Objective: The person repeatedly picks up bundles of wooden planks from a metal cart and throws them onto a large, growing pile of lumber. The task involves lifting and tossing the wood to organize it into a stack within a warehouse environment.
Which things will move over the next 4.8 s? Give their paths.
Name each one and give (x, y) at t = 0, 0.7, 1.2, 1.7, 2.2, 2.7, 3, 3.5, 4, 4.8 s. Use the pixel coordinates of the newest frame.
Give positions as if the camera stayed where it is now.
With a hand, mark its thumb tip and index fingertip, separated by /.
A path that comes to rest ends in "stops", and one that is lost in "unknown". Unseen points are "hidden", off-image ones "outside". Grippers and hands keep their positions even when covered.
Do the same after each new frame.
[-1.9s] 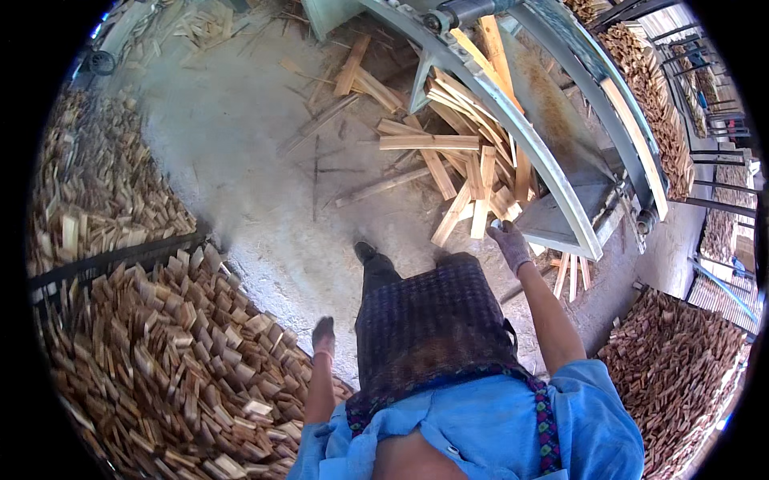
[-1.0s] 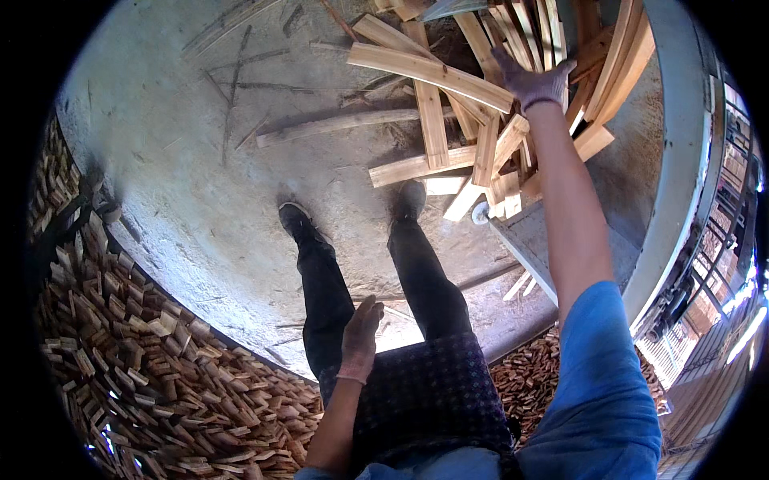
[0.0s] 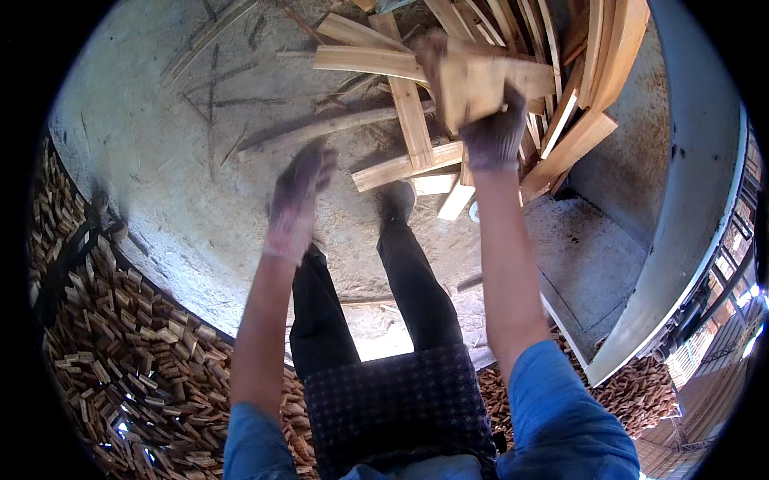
bundle of pale wooden planks: (475, 84) (436, 222) (286, 187) (292, 154) (274, 145) stops
long knotted wooden plank: (384, 62) (384, 62) (384, 62) (384, 62) (384, 62) (384, 62) (384, 62) (384, 62) (384, 62) (398, 52)
wide orange wooden planks: (615, 50) (615, 50) (615, 50) (615, 50) (615, 50) (615, 50) (615, 50) (519, 23) (252, 165) (276, 179)
pair of wide pale planks: hidden (466, 71) (466, 71) (466, 71) (459, 69) (415, 222) (346, 205) (310, 152) stops
left hand: (313, 152)/(322, 143) (413, 272)/(394, 245) (300, 222)/(284, 216) (305, 189)/(299, 173) (350, 194)/(344, 181) (398, 207)/(405, 214) (348, 235)/(345, 220) (334, 202)/(316, 190) (296, 200)/(293, 185) (274, 192)/(270, 185)
right hand: (513, 89)/(486, 66) (449, 276)/(430, 267) (312, 209)/(323, 207) (378, 124)/(398, 106) (471, 67)/(458, 61) (421, 239)/(416, 233) (438, 188)/(466, 165) (516, 26)/(558, 16) (287, 203)/(314, 172) (417, 69)/(427, 44)

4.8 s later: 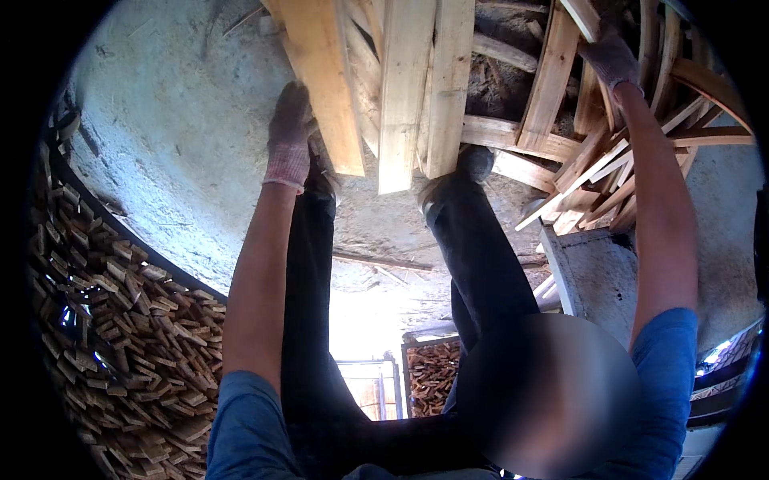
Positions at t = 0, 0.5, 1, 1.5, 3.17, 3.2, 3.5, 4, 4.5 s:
bundle of pale wooden planks: (390, 84) (390, 84) (365, 96) (352, 87) outside outside outside hidden hidden
long knotted wooden plank: (582, 17) (388, 27) (397, 74) (302, 90) hidden hidden hidden hidden hidden
wide orange wooden planks: (322, 78) (318, 71) (322, 79) (291, 28) (296, 122) (276, 126) (162, 351) hidden hidden
left hand: (312, 97)/(304, 83) (288, 110)/(291, 104) (282, 61)/(310, 56) (253, 84)/(289, 62) (247, 331)/(263, 247) (260, 363)/(274, 278) (268, 474)/(291, 415) unknown
right hand: (580, 46)/(602, 29) (421, 90)/(465, 55) (460, 46)/(444, 50) (408, 50)/(413, 29) (527, 310)/(509, 264) (521, 340)/(506, 298) (465, 472)/(428, 410) unknown

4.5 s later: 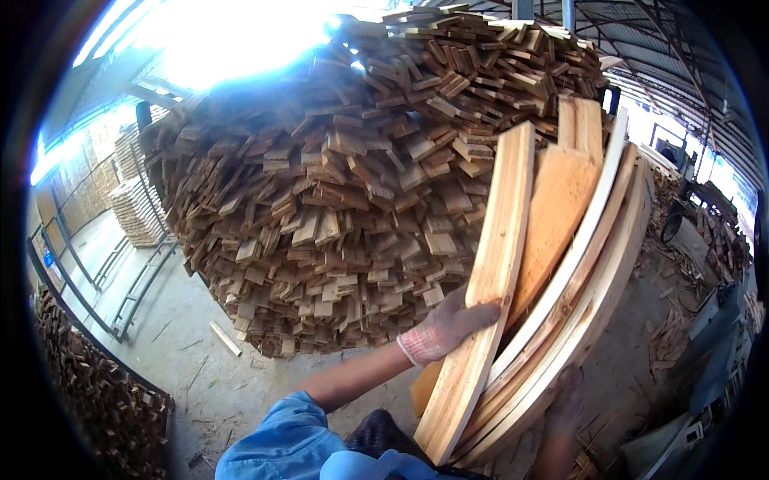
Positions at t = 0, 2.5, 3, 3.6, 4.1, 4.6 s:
bundle of pale wooden planks: (547, 288) hidden (386, 22) hidden hidden hidden
left hand: (498, 310)/(496, 296) (285, 33)/(270, 11) (231, 72)/(213, 52) (305, 55)/(306, 45) (371, 363)/(382, 349) (415, 443)/(422, 439)
right hand: (564, 372)/(554, 373) (402, 275)/(420, 250) (412, 370)/(420, 356) (430, 451)/(439, 444) outside outside

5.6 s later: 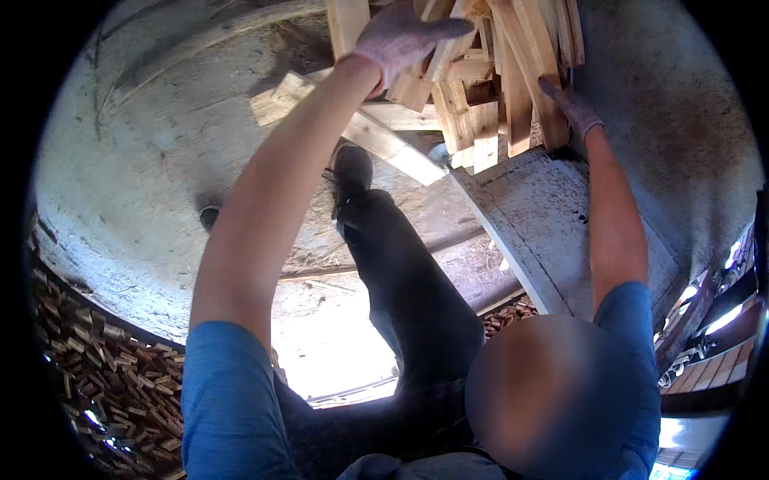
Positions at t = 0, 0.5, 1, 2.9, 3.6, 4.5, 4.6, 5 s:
bundle of tan wooden planks: (517, 60) (493, 80) (451, 96) (230, 130) (195, 91) stops
pale flat wooden plank: (367, 132) (367, 132) (367, 132) (367, 132) (367, 132) (318, 158) (274, 150) hidden
left hand: (475, 27)/outside (469, 15)/(456, 29) (435, 69)/(414, 44) (244, 118)/(211, 100) (236, 147)/(226, 133) (307, 125)/(303, 117) (241, 110)/(247, 103) (191, 86)/(175, 76)
right hand: (539, 83)/(553, 85) (497, 76)/(513, 70) (455, 80)/(469, 73) (373, 39)/(365, 26) (385, 82)/(407, 52) (390, 195)/(414, 197) (371, 194)/(394, 194) (420, 46)/(486, 27)

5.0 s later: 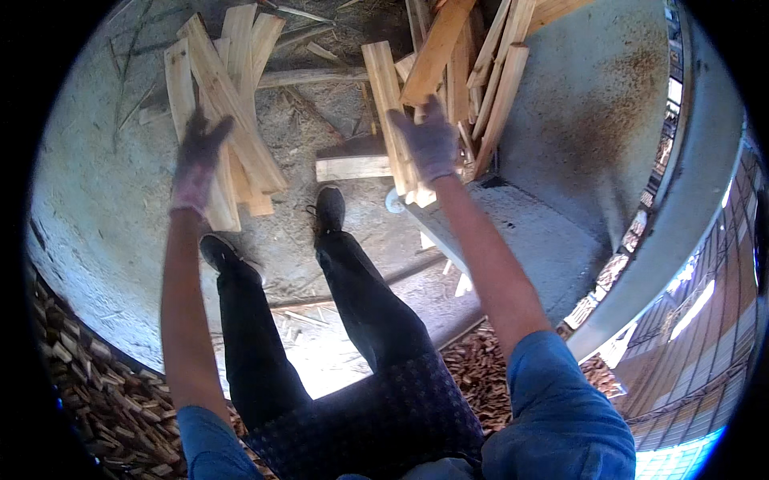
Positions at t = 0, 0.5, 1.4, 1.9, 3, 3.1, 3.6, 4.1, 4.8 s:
left hand: (231, 126)/(205, 115) (316, 280)/(295, 263) (324, 193)/(262, 122) (247, 193)/(196, 146) (312, 140)/(250, 97) (277, 134)/(220, 113) (399, 97)/(366, 72) (450, 82)/(441, 73) (338, 148)/(325, 140)
right hand: (385, 115)/(424, 98) (483, 47)/(512, 38) (284, 129)/(313, 106) (205, 115)/(244, 98) (307, 87)/(316, 71) (288, 99)/(301, 82) (478, 93)/(494, 91) (468, 88)/(476, 95) (350, 155)/(362, 154)

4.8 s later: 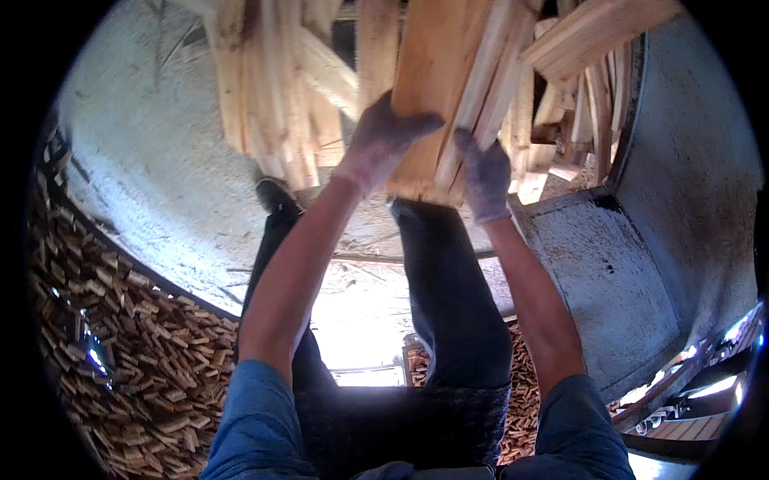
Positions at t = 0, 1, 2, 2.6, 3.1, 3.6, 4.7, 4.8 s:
bundle of tan wooden planks: (274, 90) (313, 124) (329, 146) (247, 350) (231, 458) outside outside outside
left hand: (440, 123)/(426, 102) (233, 81)/(237, 67) (241, 124)/(261, 108) (210, 445)/(155, 348) outside/(234, 478) outside outside outside
right hand: (455, 131)/(471, 127) (370, 45)/(365, 39) (377, 81)/(366, 82) (402, 460)/(333, 362) outside/(251, 477) outside outside outside

